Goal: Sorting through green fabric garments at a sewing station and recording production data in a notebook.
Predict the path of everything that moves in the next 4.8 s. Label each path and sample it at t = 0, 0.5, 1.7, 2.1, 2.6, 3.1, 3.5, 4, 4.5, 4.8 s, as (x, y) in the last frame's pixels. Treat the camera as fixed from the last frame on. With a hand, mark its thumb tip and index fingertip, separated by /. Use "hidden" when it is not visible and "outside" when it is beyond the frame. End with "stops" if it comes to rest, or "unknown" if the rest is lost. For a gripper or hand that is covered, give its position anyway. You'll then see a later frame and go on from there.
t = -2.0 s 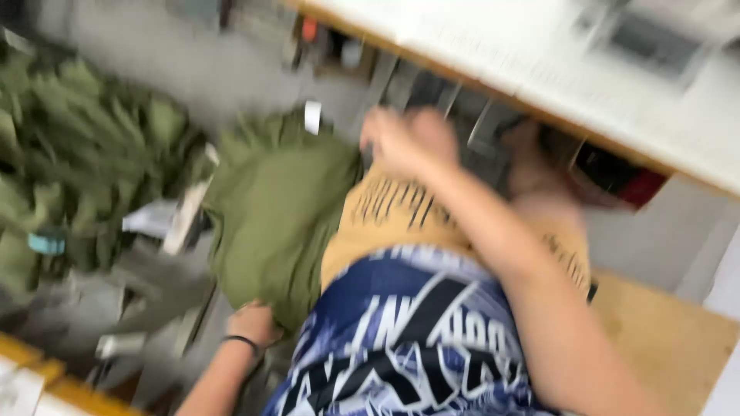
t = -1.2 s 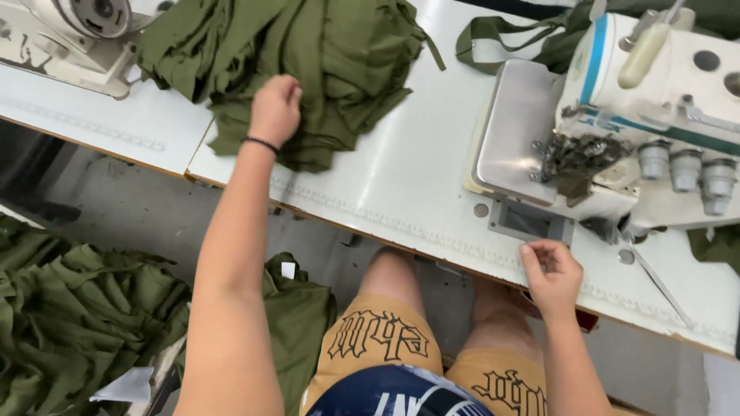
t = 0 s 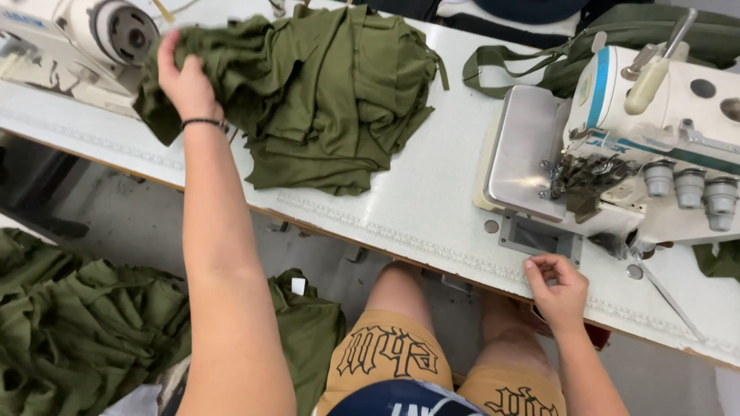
stack of green fabric pieces: (306, 98) (307, 125) (295, 183) (295, 183) (320, 142) (267, 108) stops
green shirt body: hidden hidden (430, 165) (444, 193) (428, 193) (425, 193) (422, 193) (397, 190) (399, 197) (408, 204)
green cut fabric panel: hidden hidden hidden hidden hidden hidden hidden (474, 247) (505, 235) outside
left hand: (193, 60)/(176, 29) (388, 145)/(379, 112) (385, 118)/(390, 111) (430, 167)/(442, 161) (337, 142)/(325, 114) (273, 150)/(268, 128) (420, 197)/(414, 161) (367, 205)/(383, 186) (384, 219)/(364, 210) (381, 199)/(364, 186)
right hand: (530, 263)/(531, 263) (525, 263)/(528, 264) (470, 263)/(498, 241) (468, 242)/(488, 227) (464, 232)/(475, 229) unknown

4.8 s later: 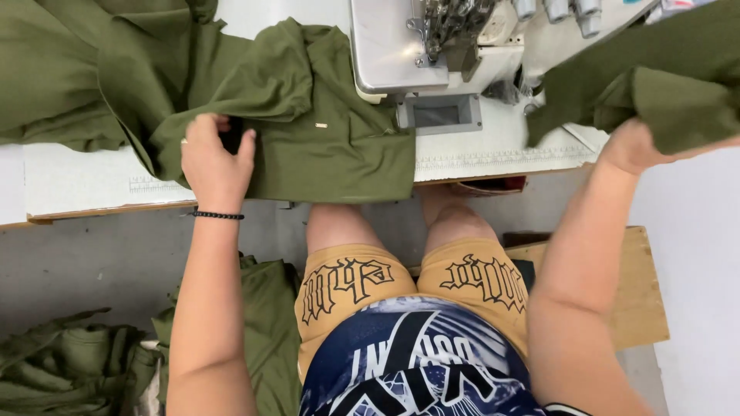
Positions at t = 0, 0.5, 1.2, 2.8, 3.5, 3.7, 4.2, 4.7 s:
green shirt body: (289, 127) (291, 145) (297, 157) (298, 142) (359, 153) (359, 159) (393, 158) (371, 144)
green cut fabric panel: (642, 87) (590, 99) (590, 99) (590, 99) (590, 99) (590, 99) (590, 99) (617, 104)
left hand: (254, 133)/(225, 126) (189, 138)/(199, 148) (313, 148)/(321, 140) unknown
right hand: (672, 102)/(708, 98) (427, 156)/(420, 131) (379, 141)/(399, 127) (455, 252)/(430, 243) (404, 242)/(389, 225) (414, 260)/(396, 240) (559, 156)/(561, 151) (660, 61)/(655, 61)

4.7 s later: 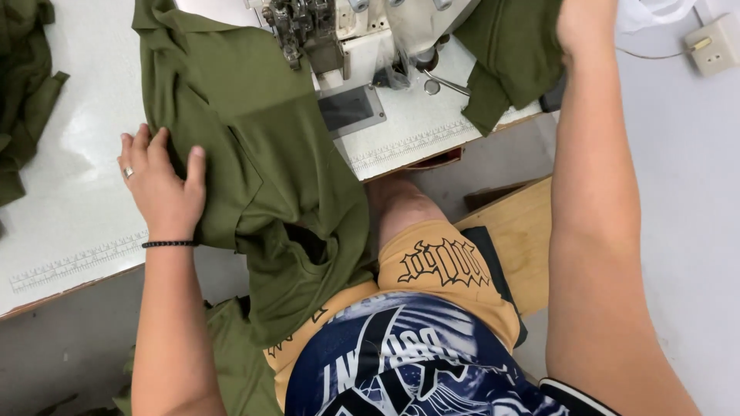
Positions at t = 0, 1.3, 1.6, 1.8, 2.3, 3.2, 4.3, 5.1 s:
green shirt body: (272, 168) (270, 172) (268, 171) (268, 172) (256, 181) stops
green cut fabric panel: (515, 58) hidden hidden hidden (507, 140) hidden (444, 102) (417, 201)
left hand: (197, 149)/(164, 129) (208, 155)/(176, 134) (210, 155)/(178, 133) (209, 156)/(177, 133) (205, 165)/(207, 164) (352, 116)/(355, 104) (384, 143)/(381, 147) (432, 225)/(401, 140)

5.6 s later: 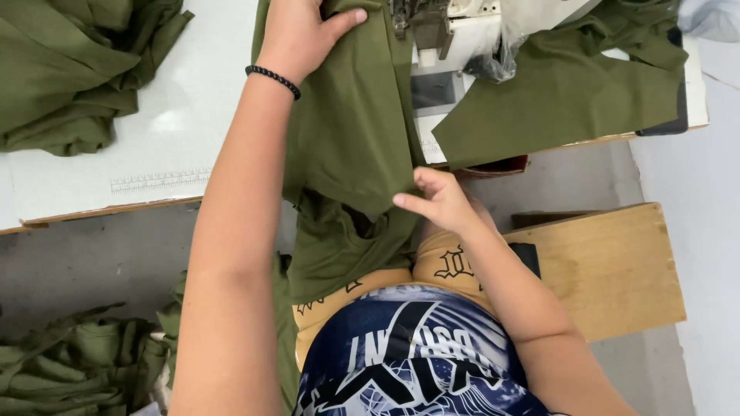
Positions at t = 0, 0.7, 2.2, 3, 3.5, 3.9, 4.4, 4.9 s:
green cut fabric panel: (353, 116) (394, 119) (329, 174) (373, 189) (365, 146) (363, 109) (366, 145) (372, 157)
left hand: (361, 9)/outside outside/(255, 22) (294, 92)/(289, 88) (342, 133)/(374, 135) (366, 55)/(353, 49) (365, 18)/(344, 25) (393, 182)/(392, 182) (416, 199)/(413, 199)
right hand: (394, 204)/(394, 189) (504, 198)/(518, 181) (378, 294)/(368, 288) (396, 240)/(390, 225) (388, 158)/(411, 118) (393, 130)/(409, 105) (406, 109)/(400, 103) (403, 113)/(400, 109)

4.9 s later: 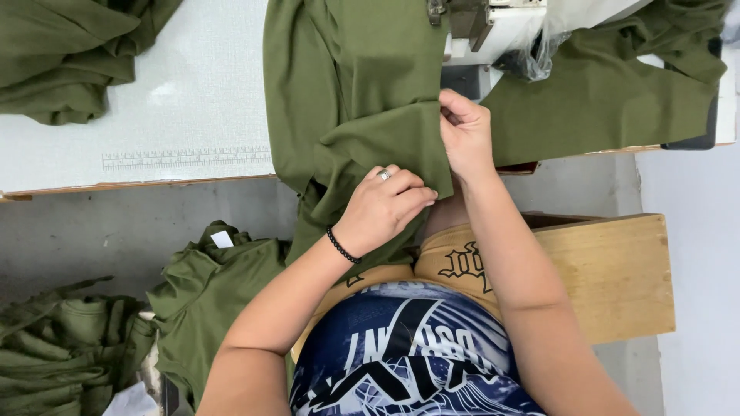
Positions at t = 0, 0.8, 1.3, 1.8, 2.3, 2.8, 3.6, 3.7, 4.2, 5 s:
green shirt body: (335, 92) (335, 92) (335, 92) (335, 92) (335, 92) (335, 92) (335, 92) (335, 92) (356, 165) (357, 180)
green cut fabric panel: (387, 148) (391, 103) (392, 105) (382, 122) (366, 160) (380, 154) (389, 264) (389, 254) (406, 224) (385, 243)
right hand: (425, 103)/(421, 99) (415, 169)/(414, 161) (417, 190)/(430, 197) (437, 211)/(452, 221) (436, 128)/(447, 121) (419, 117)/(432, 114) (397, 252)/(391, 229) (421, 249)/(423, 232) (440, 216)/(450, 215) (422, 240)/(432, 231)

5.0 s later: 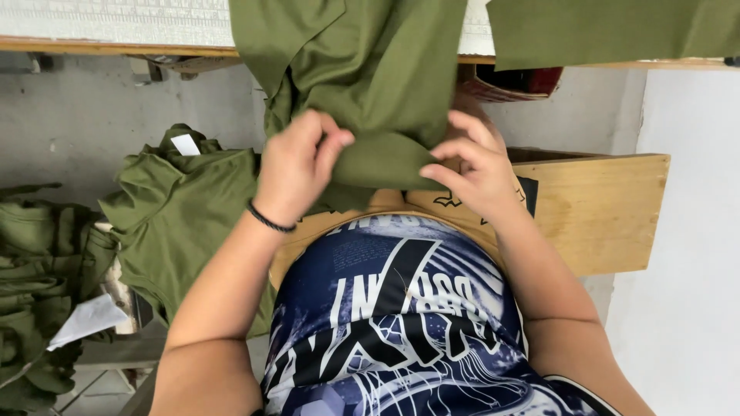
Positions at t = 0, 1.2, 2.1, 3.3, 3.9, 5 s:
green shirt body: (353, 75) (352, 49) (357, 58) (358, 53) (354, 42) (360, 61)
green cut fabric panel: (382, 162) (363, 155) (392, 144) (408, 141) (406, 134) (425, 134)
left hand: (348, 135)/(333, 138) (402, 114)/(365, 116) (427, 111)/(415, 107) (455, 104)/(435, 102) (452, 100)/(432, 101) (440, 154)/(444, 148)
right hand: (425, 162)/(437, 152) (443, 92)/(458, 87) (440, 146)/(438, 133) (445, 165)/(483, 128) (446, 159)/(479, 121) (472, 146)/(479, 116)

